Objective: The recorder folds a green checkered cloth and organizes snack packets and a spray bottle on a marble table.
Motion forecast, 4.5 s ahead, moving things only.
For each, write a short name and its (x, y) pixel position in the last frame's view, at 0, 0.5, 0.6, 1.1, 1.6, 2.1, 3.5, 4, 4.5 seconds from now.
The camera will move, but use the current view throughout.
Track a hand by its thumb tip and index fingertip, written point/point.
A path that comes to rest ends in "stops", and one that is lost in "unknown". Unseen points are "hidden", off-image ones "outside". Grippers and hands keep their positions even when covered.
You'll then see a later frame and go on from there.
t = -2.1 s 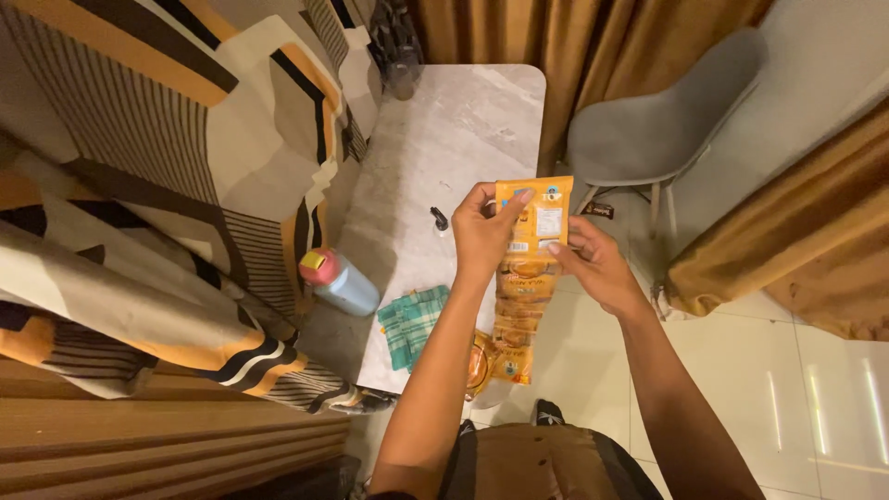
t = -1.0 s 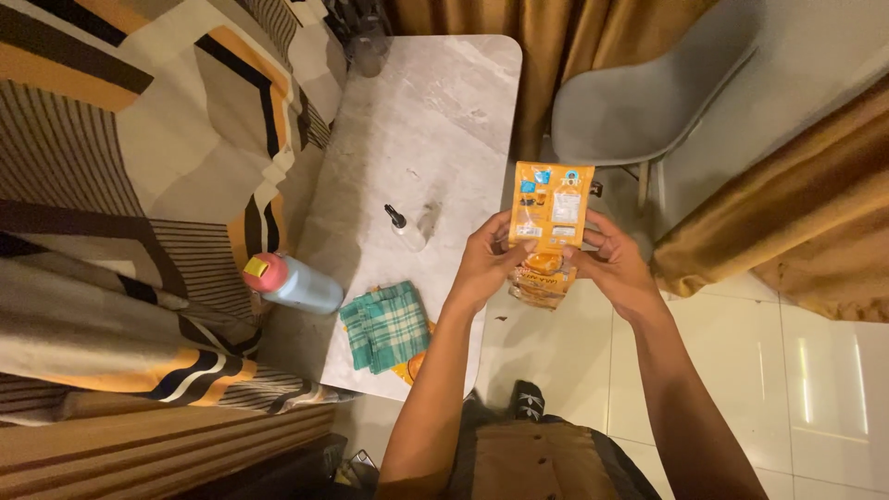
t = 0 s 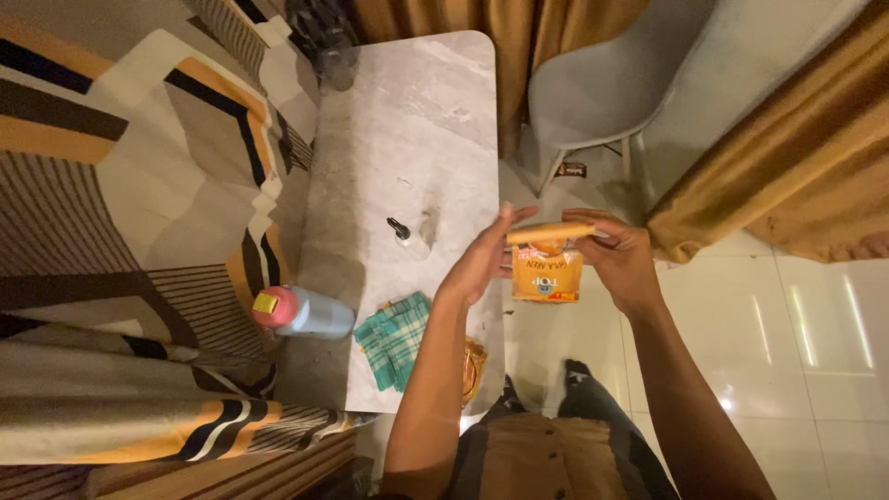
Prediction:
strip of orange snack packets: (546, 260) (584, 243) (598, 239) (622, 202) (647, 190) (644, 180) (562, 179) stops
left hand: (504, 208)/(536, 210) (576, 215)/(568, 186) (590, 212)/(578, 181) (620, 186)/(575, 145) (650, 181)/(599, 151) (644, 184)/(618, 167) (549, 193)/(534, 166) (558, 199)/(538, 170) (560, 186)/(540, 161)
right hand: (574, 240)/(568, 217) (612, 207)/(599, 200) (627, 202)/(614, 195) (665, 186)/(625, 190) (660, 197)/(644, 174) (659, 186)/(645, 164) (581, 190)/(577, 148) (584, 193)/(583, 159) (585, 184)/(580, 154)

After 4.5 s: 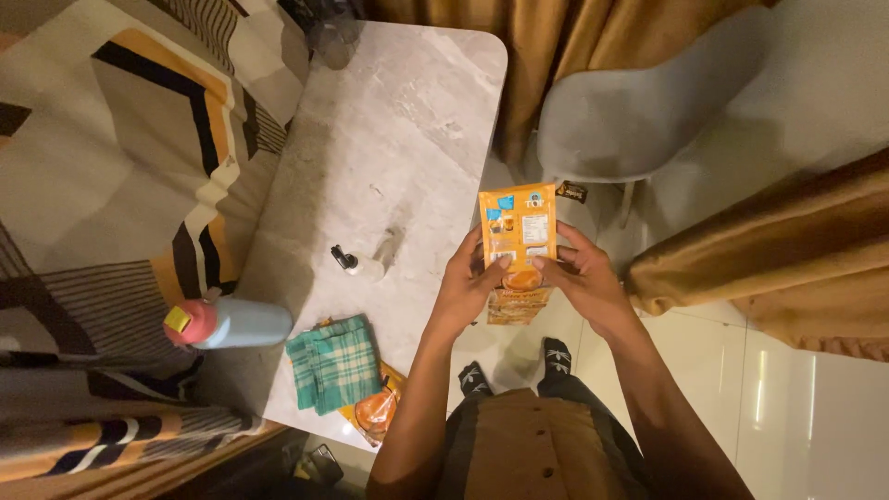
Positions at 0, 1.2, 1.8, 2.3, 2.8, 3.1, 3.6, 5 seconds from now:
strip of orange snack packets: (518, 243) (585, 205) (563, 213) (527, 199) (506, 232) (502, 236) (527, 207) (581, 148)
left hand: (508, 259)/(496, 222) (577, 236)/(553, 202) (550, 229)/(531, 197) (509, 220)/(506, 197) (487, 218)/(485, 201) (473, 199)/(490, 201) (513, 187)/(503, 172) (579, 139)/(565, 136)
right hand: (536, 262)/(542, 222) (607, 238)/(610, 190) (581, 228)/(583, 183) (543, 224)/(549, 180) (527, 215)/(525, 196) (527, 217)/(521, 204) (555, 178)/(539, 177) (588, 136)/(579, 123)

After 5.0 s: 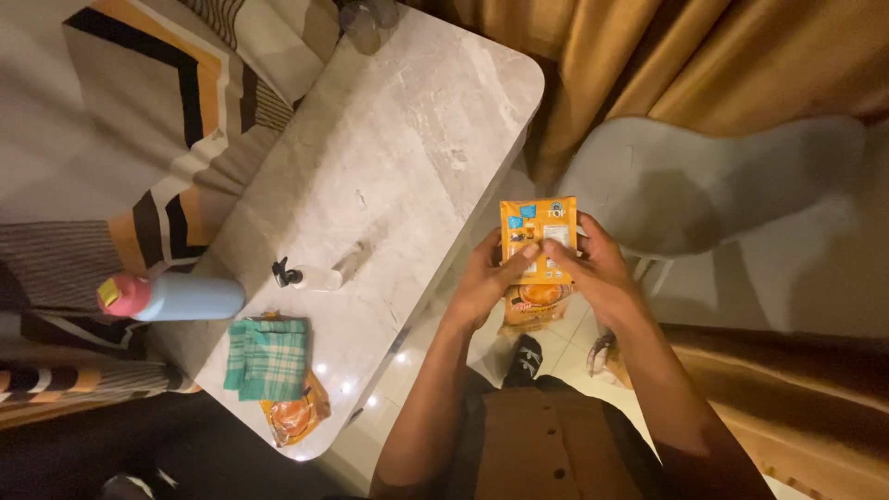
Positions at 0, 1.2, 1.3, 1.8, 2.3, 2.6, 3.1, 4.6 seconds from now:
strip of orange snack packets: (539, 250) (479, 244) (463, 238) (414, 232) (402, 236) (399, 248) (426, 230) (501, 170)
left hand: (532, 247)/(529, 229) (473, 261)/(468, 216) (453, 265)/(453, 216) (394, 240)/(403, 221) (357, 231)/(384, 213) (339, 215)/(378, 205) (407, 225)/(396, 185) (483, 141)/(458, 139)
right hand: (548, 242)/(551, 218) (494, 262)/(509, 212) (478, 269)/(494, 208) (423, 245)/(443, 198) (420, 233)/(418, 211) (420, 225)/(404, 207) (457, 199)/(429, 194) (514, 142)/(505, 127)

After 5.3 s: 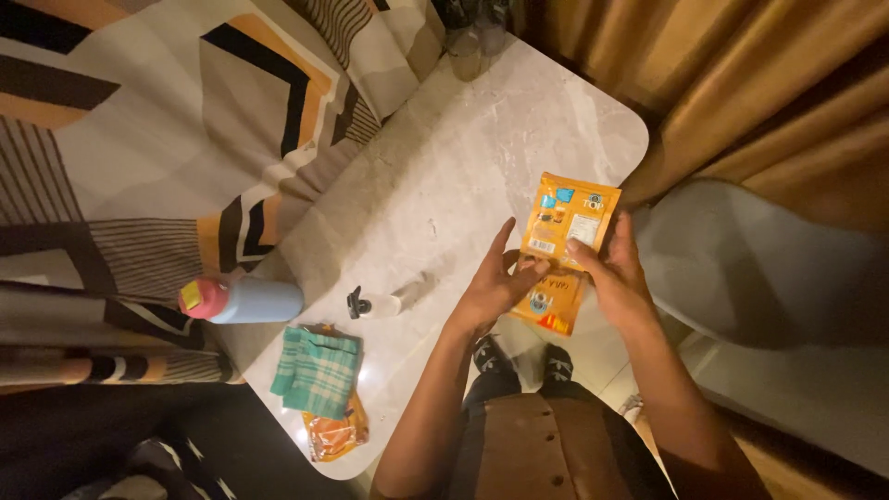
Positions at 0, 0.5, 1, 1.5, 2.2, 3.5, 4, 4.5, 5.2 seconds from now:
strip of orange snack packets: (564, 239) (527, 232) (512, 202) (539, 198) (592, 176) (469, 93) (458, 88) (472, 70) (446, 68)
left hand: (546, 267)/(511, 222) (492, 264)/(466, 195) (466, 208)/(479, 187) (535, 195)/(509, 163) (588, 163)/(557, 148) (473, 90)/(442, 89) (462, 87)/(434, 78) (455, 66)/(453, 39) (441, 51)/(420, 66)
right hand: (572, 244)/(590, 213) (526, 231)/(546, 198) (527, 212)/(528, 182) (567, 191)/(555, 178) (626, 189)/(612, 170) (493, 84)/(484, 69) (478, 46)/(479, 53) (469, 32)/(466, 49) (454, 38)/(452, 33)

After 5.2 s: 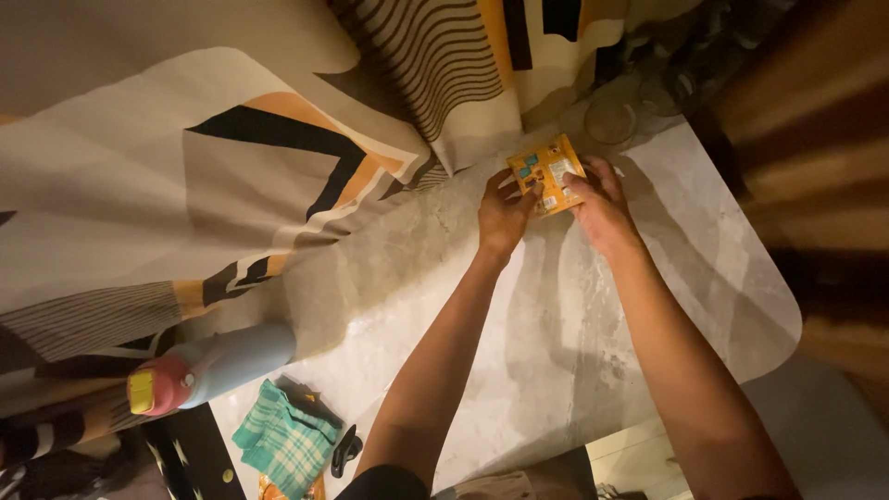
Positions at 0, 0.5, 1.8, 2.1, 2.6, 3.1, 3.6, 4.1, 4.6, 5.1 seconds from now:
strip of orange snack packets: (547, 175) (545, 172) (552, 174) (550, 177) (556, 195) stops
clear spray bottle with black nozzle: (353, 443) (353, 443) (353, 443) (353, 443) (353, 443) (353, 443) (353, 443) (353, 443) (353, 443) (287, 397)
left hand: (539, 186)/(510, 169) (538, 182)/(514, 172) (544, 184)/(535, 188) (543, 186)/(529, 190) (530, 254)/(510, 218) (452, 334)/(451, 298) (425, 373)/(428, 332) (382, 427)/(388, 401) (337, 438)/(325, 428) (326, 406)/(280, 359)
right hand: (569, 176)/(576, 159) (565, 183)/(579, 171) (566, 199)/(625, 167) (571, 205)/(624, 178) (551, 241)/(595, 217) (465, 318)/(476, 294) (433, 372)/(445, 340) (403, 416)/(412, 390) (357, 433)/(380, 406) (318, 417)/(359, 388)

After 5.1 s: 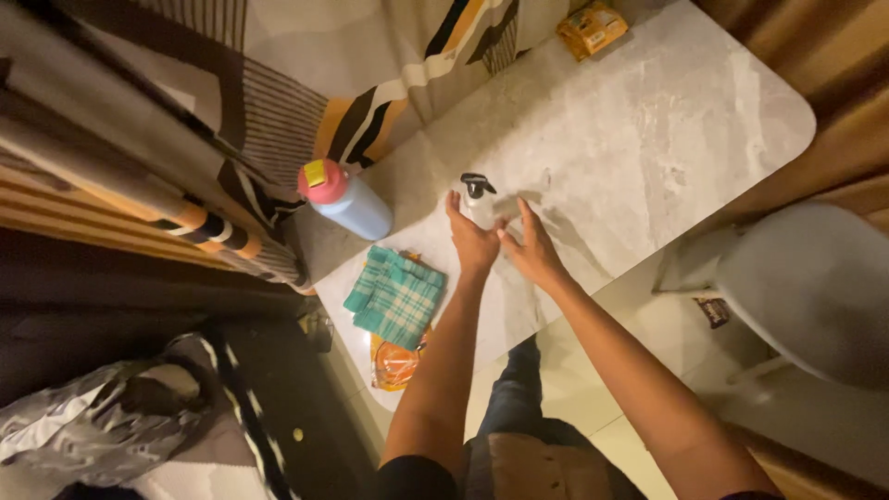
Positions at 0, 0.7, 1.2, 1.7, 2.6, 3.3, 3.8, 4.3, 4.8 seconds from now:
clear spray bottle with black nozzle: (478, 203) (538, 231) (533, 274) (498, 283) (440, 271) (476, 236) (495, 237) (502, 211) (502, 209)
left hand: (505, 216)/(450, 194) (566, 237)/(552, 224) (559, 285)/(547, 261) (508, 295)/(512, 279) (448, 281)/(455, 265) (478, 246)/(484, 231) (508, 234)/(513, 209) (519, 208)/(498, 192) (515, 209)/(494, 191)
right hand: (500, 234)/(523, 197) (557, 270)/(565, 234) (559, 294)/(551, 258) (511, 294)/(516, 262) (449, 286)/(468, 254) (484, 261)/(503, 232) (527, 245)/(504, 241) (510, 248)/(522, 207) (500, 237)/(511, 202)

